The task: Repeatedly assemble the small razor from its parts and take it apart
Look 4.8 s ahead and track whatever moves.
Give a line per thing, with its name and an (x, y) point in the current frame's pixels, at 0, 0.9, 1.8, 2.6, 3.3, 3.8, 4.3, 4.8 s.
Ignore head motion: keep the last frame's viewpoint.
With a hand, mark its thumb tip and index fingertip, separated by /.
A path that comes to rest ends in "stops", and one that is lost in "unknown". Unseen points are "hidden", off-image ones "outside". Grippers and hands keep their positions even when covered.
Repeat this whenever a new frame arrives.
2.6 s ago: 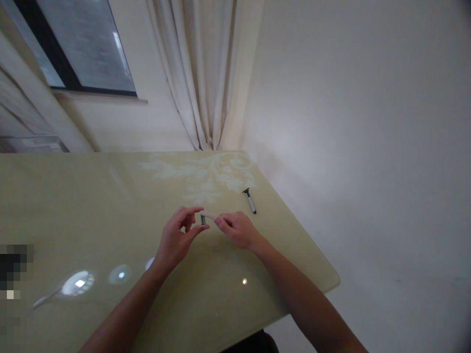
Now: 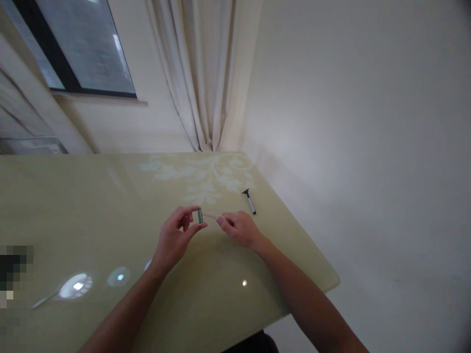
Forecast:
green-striped razor cartridge: (200, 217) (201, 216) (202, 217) (205, 219) (236, 202) stops
white toothbrush: (222, 221) (224, 219) (224, 220) (225, 214) (262, 192) (262, 197) stops
left hand: (205, 222)/(201, 209) (206, 222)/(201, 210) (207, 223)/(202, 209) (207, 224)/(204, 211) (235, 206)/(232, 198) (235, 205)/(233, 198) (235, 203)/(232, 198) (233, 207)/(231, 205)
right hand: (216, 220)/(229, 232) (218, 220)/(230, 231) (217, 219)/(228, 230) (222, 211)/(232, 223) (262, 193)/(256, 195) (263, 199)/(259, 201) (265, 200)/(260, 201) (253, 193)/(251, 192)

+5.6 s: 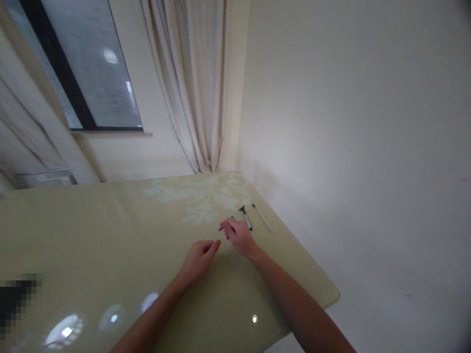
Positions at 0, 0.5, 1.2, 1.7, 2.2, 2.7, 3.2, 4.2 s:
green-striped razor cartridge: (233, 218) (232, 221) (174, 233) (162, 240) (163, 235) (161, 239) stops
white toothbrush: (262, 217) (262, 217) (262, 217) (262, 217) (262, 217) (262, 217) (246, 217) (205, 232)
silver and black razor handle: (247, 220) (247, 220) (246, 218) (206, 229) (184, 232) (184, 237) stops
dark razor cartridge: (242, 208) (242, 208) (241, 208) (196, 221) (178, 223) stops
left hand: (219, 241)/(211, 258) (234, 227)/(228, 213) (178, 235)/(175, 232) (164, 242)/(163, 236) (164, 239)/(166, 233) (165, 232)/(165, 233) (191, 244)/(182, 255) (189, 246)/(178, 259)
right hand: (221, 224)/(220, 233) (251, 207)/(251, 211) (245, 216)/(246, 215) (206, 230)/(204, 228) (185, 234)/(185, 230) (231, 213)/(233, 214) (248, 221)/(242, 220) (206, 231)/(210, 222)

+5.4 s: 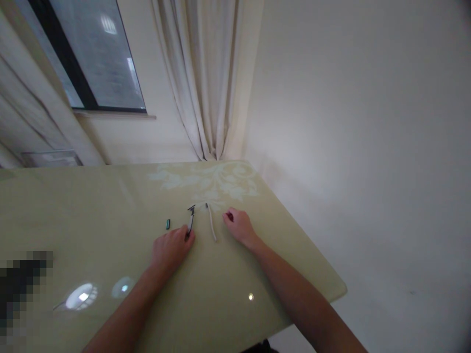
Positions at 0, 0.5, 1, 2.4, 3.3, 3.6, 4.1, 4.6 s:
silver and black razor handle: (191, 224) (214, 228) (221, 225) (216, 237) (216, 238) (215, 238) (220, 231) (252, 203)
dark razor cartridge: (191, 208) (218, 203) (206, 213) (200, 236) (199, 235) (199, 236) (197, 232) (235, 215)
left hand: (192, 230)/(186, 240) (212, 242)/(205, 249) (200, 228)/(201, 213) (205, 244)/(208, 227) (204, 246)/(206, 229) (205, 246)/(205, 233) (203, 241)/(205, 223) (238, 223)/(237, 211)
right hand: (224, 215)/(225, 221) (216, 213)/(211, 220) (214, 221)/(209, 227) (208, 236)/(211, 246) (208, 237)/(212, 247) (207, 237)/(212, 249) (213, 227)/(218, 241) (251, 190)/(246, 203)

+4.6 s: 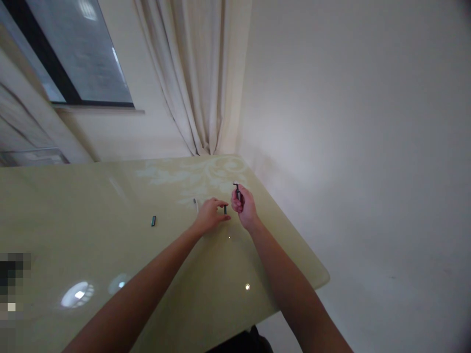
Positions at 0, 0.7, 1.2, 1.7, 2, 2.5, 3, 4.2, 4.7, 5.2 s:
green-striped razor cartridge: (154, 221) (154, 221) (155, 219) (184, 222) (186, 224) (182, 232) (183, 238) (175, 222) stops
silver and black razor handle: (240, 197) (238, 197) (221, 210) (208, 221) (206, 221) (206, 229) (204, 237) (200, 224) stops
left hand: (228, 217)/(228, 205) (220, 212)/(218, 201) (155, 223)/(155, 217) (192, 229)/(190, 216) (193, 232)/(192, 218) (190, 226)/(193, 242) (196, 235)/(201, 241) (186, 230)/(188, 216) stops
right hand: (239, 183)/(235, 197) (236, 185)/(233, 198) (217, 198)/(215, 212) (193, 223)/(193, 224) (193, 226)/(194, 229) (197, 236)/(199, 230) (200, 243)/(197, 234) (193, 227)/(192, 228) (192, 229)/(187, 230) (193, 229)/(188, 230)

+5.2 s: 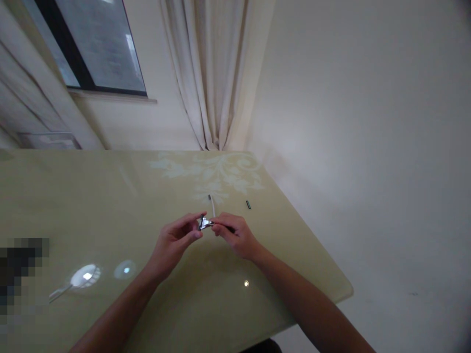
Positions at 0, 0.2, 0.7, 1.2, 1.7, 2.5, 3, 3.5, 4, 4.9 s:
green-striped razor cartridge: (201, 223) (201, 224) (201, 225) (202, 228) (202, 233) (202, 229) (201, 229) (201, 229) (203, 228) (203, 224)
silver and black razor handle: (218, 226) (218, 226) (219, 226) (218, 233) (218, 237) (218, 233) (217, 234) (217, 233) (217, 230) (217, 227)
left hand: (204, 231)/(205, 214) (204, 231)/(204, 215) (204, 231)/(205, 216) (205, 235)/(207, 219) (204, 241)/(207, 224) (204, 238)/(206, 220) (202, 238)/(204, 219) (204, 237)/(205, 219) (206, 235)/(206, 220) (206, 230)/(206, 217)
right hand: (212, 228)/(204, 228) (212, 228)/(204, 227) (213, 229)/(206, 229) (213, 225)/(210, 242) (212, 231)/(214, 245) (214, 228)/(212, 244) (212, 230)/(209, 244) (211, 230)/(208, 242) (210, 229)/(208, 239) (210, 229)/(209, 234)

